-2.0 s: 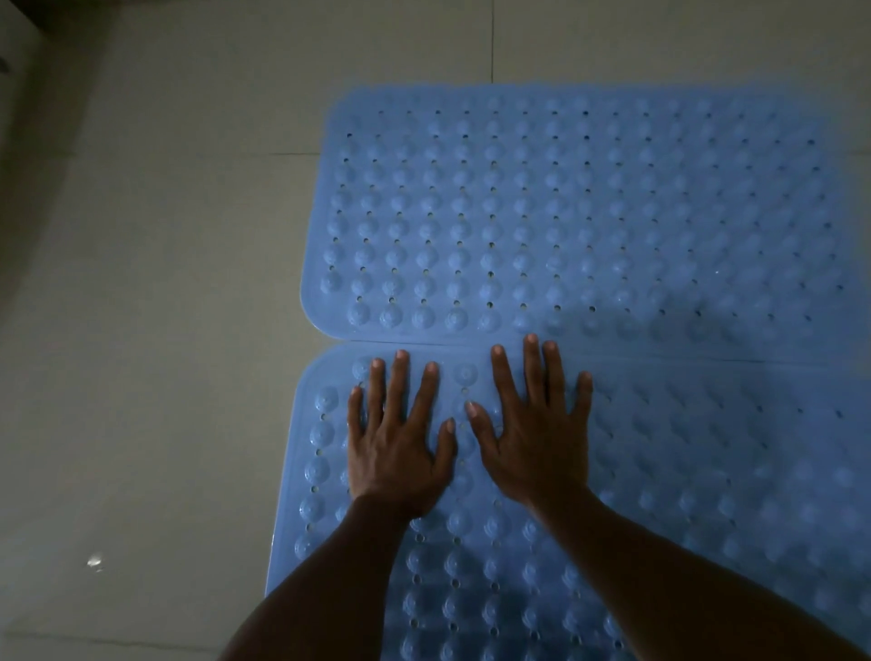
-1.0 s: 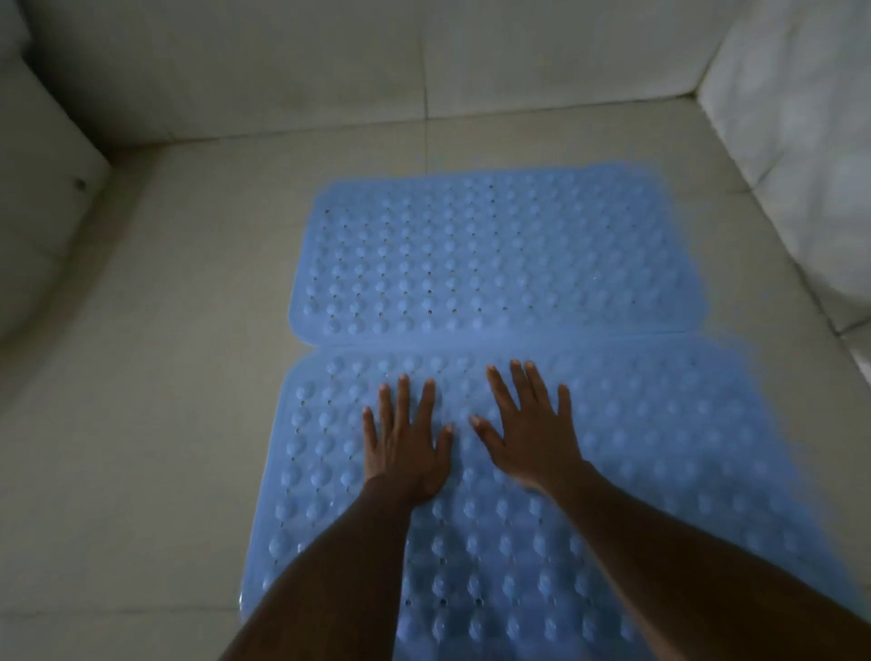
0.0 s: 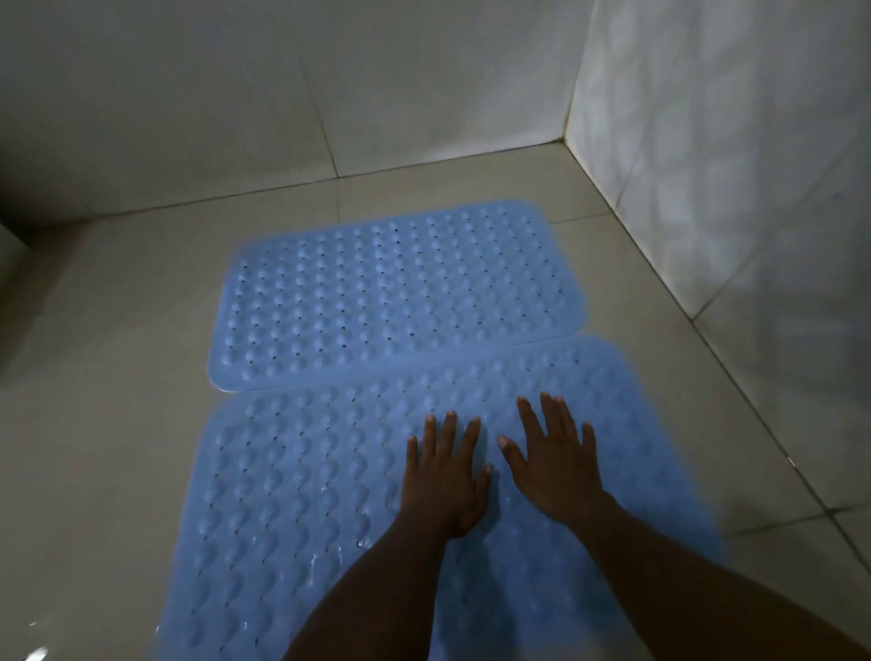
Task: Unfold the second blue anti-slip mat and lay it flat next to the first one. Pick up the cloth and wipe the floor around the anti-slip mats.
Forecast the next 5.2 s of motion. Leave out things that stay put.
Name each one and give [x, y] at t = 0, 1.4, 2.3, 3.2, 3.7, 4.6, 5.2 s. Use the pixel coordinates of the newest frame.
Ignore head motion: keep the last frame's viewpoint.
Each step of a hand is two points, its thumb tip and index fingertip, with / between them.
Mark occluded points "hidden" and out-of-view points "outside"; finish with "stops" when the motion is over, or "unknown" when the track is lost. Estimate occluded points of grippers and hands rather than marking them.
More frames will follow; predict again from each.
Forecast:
left hand: [490, 461]/[471, 416] [541, 446]/[526, 402] [336, 512]/[319, 467] [298, 539]/[265, 497] [297, 534]/[264, 494] [359, 123]/[333, 26] outside
right hand: [504, 434]/[524, 394] [574, 424]/[594, 388] [407, 463]/[423, 425] [331, 500]/[345, 453] [331, 500]/[344, 452] [451, 29]/[463, 8] outside

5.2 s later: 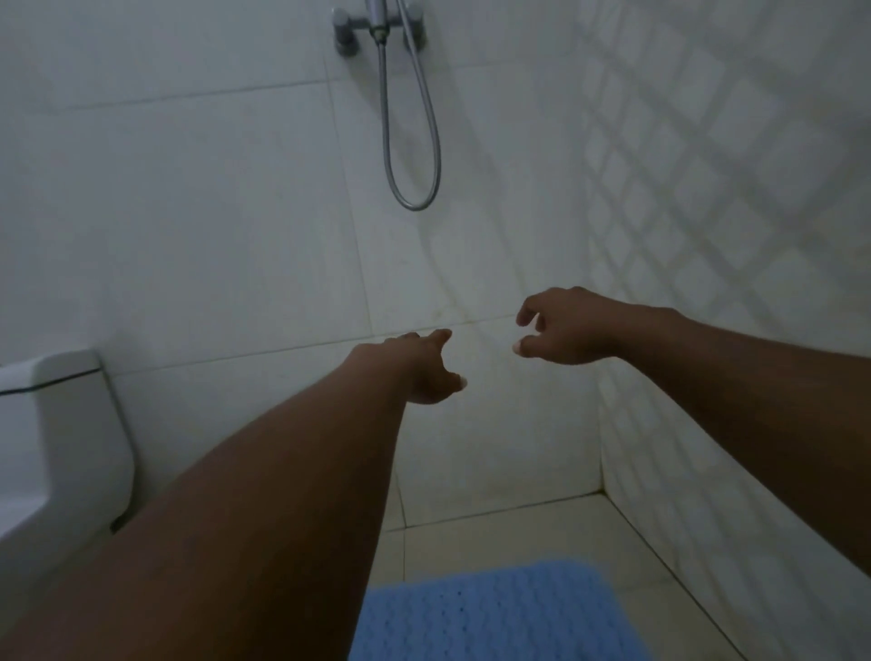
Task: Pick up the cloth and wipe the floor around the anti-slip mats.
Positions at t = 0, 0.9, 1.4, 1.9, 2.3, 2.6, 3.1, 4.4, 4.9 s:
left hand: [465, 378]/[446, 323] outside outside unknown
right hand: [511, 344]/[518, 319] outside outside unknown

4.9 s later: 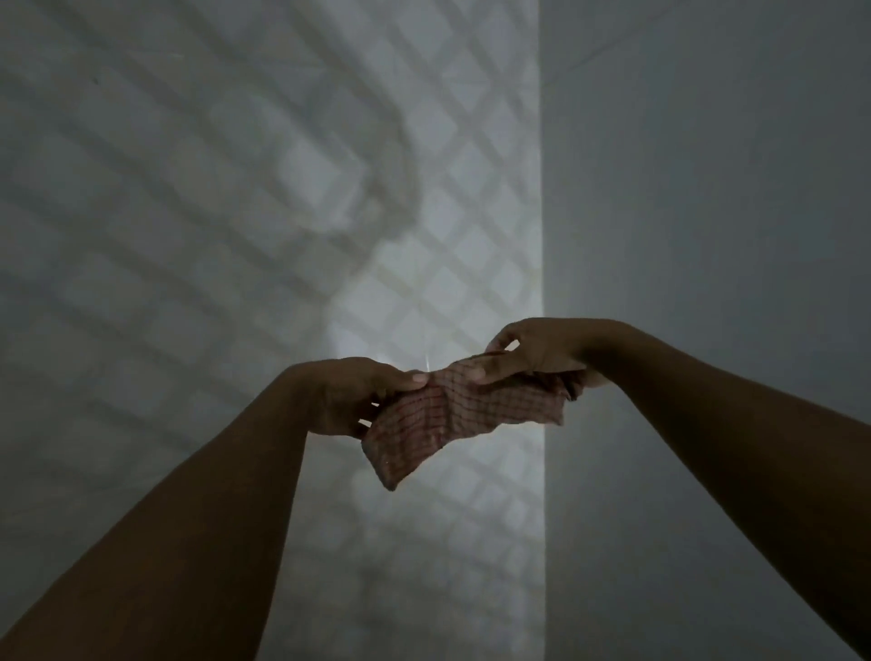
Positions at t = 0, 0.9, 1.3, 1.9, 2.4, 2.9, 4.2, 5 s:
red checkered cloth: [457, 406] [225, 488] outside hidden hidden hidden hidden outside
left hand: [428, 385]/[426, 402] [197, 483]/[180, 514] outside unknown
right hand: [473, 381]/[492, 372] [237, 436]/[271, 444] outside unknown

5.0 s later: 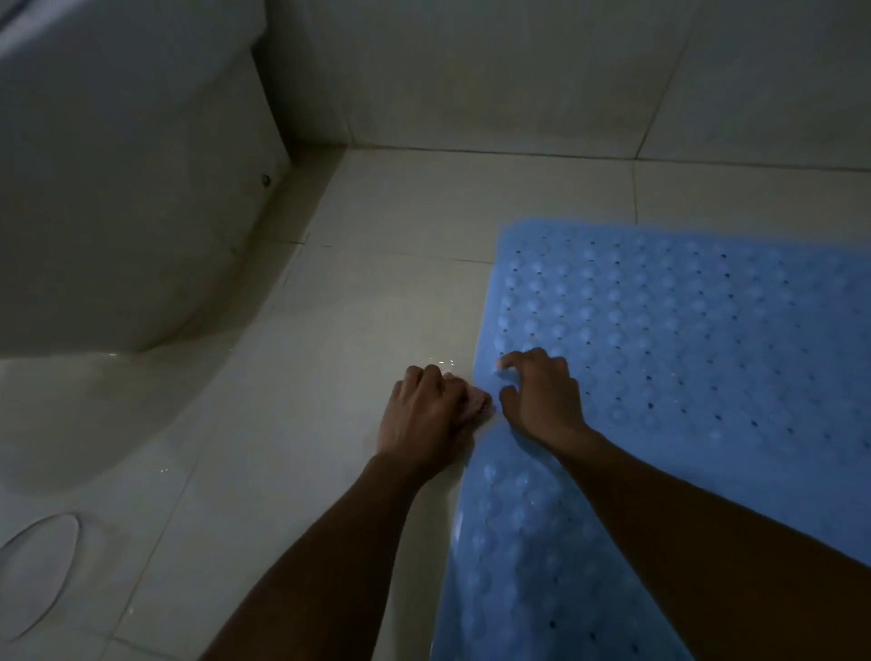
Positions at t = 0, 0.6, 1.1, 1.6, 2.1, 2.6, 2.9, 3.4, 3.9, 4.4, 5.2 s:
red checkered cloth: [463, 405] [447, 444] [429, 474] [416, 511] [408, 624] outside outside [435, 623] [418, 634] [419, 576] [422, 466]
left hand: [471, 410]/[458, 394] [464, 469]/[463, 424] [453, 498]/[445, 448] [426, 551]/[415, 492] outside/[414, 615] [425, 637]/[380, 634] outside/[389, 605] [432, 613]/[400, 562] [390, 583]/[380, 581] [461, 630]/[429, 567] [445, 486]/[414, 442]
right hand: [506, 390]/[497, 369] [520, 450]/[523, 398] [508, 458]/[517, 406] [507, 462]/[518, 409] [489, 485]/[499, 432] [493, 493]/[498, 441] [488, 492]/[497, 440] [499, 484]/[499, 442] [500, 476]/[501, 444] [501, 480]/[503, 446] [519, 448]/[518, 428]

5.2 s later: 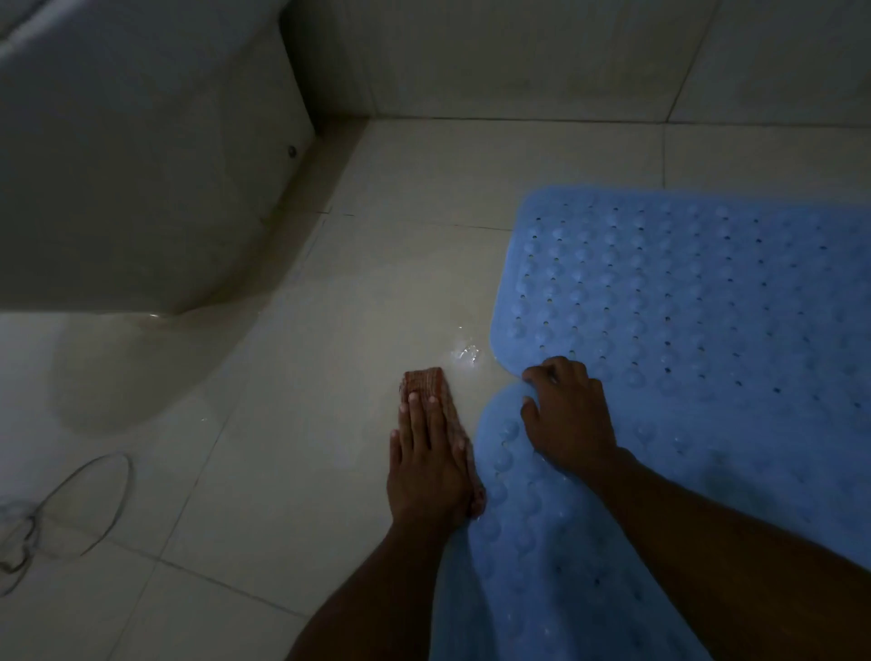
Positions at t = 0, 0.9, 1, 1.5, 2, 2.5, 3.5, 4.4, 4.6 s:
red checkered cloth: [435, 423] [464, 313] [465, 291] [480, 260] [486, 238] [510, 183] [610, 161] [609, 165] [664, 167]
left hand: [457, 442]/[428, 401] [495, 349]/[474, 317] [498, 321]/[476, 291] [514, 293]/[490, 267] [515, 260]/[490, 232] [535, 195]/[517, 175] [645, 170]/[637, 155] [580, 232]/[563, 201] [581, 231]/[563, 201]
right hand: [530, 407]/[530, 390] [550, 341]/[555, 317] [561, 320]/[567, 296] [608, 274]/[628, 248] [604, 275]/[622, 249] [604, 275]/[620, 251] [596, 279]/[616, 250] [606, 178]/[598, 166] [649, 176]/[653, 162]

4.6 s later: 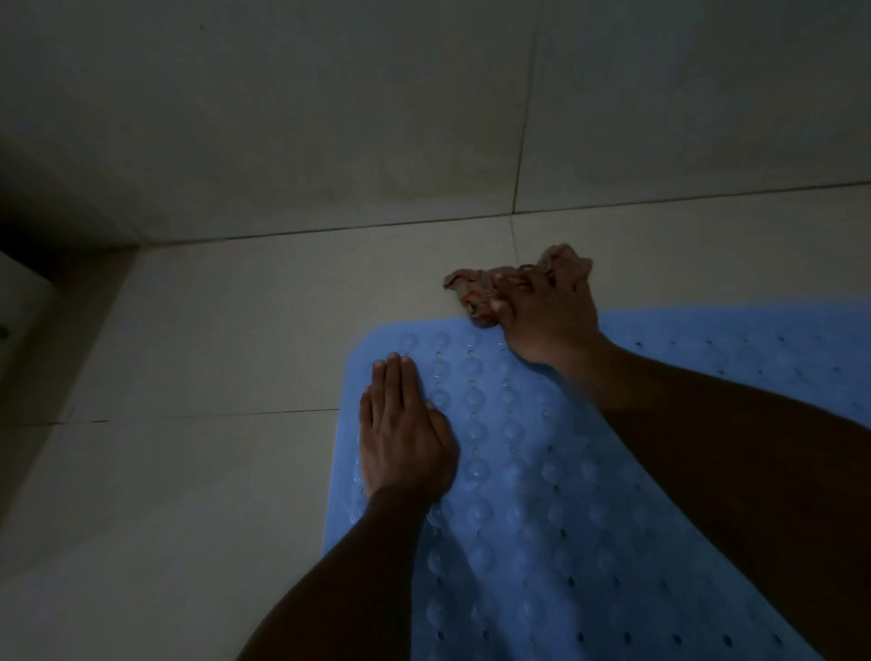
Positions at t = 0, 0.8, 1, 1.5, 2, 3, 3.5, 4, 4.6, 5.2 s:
red checkered cloth: [517, 284] [635, 278] [761, 279] outside outside outside outside hidden hidden hidden
left hand: [428, 403]/[399, 356] [603, 442]/[566, 381] [605, 442]/[567, 381] outside/[824, 497] outside/[827, 498] outside outside outside outside outside
right hand: [501, 300]/[503, 274] [631, 306]/[620, 285] [760, 299]/[725, 264] outside outside outside outside unknown

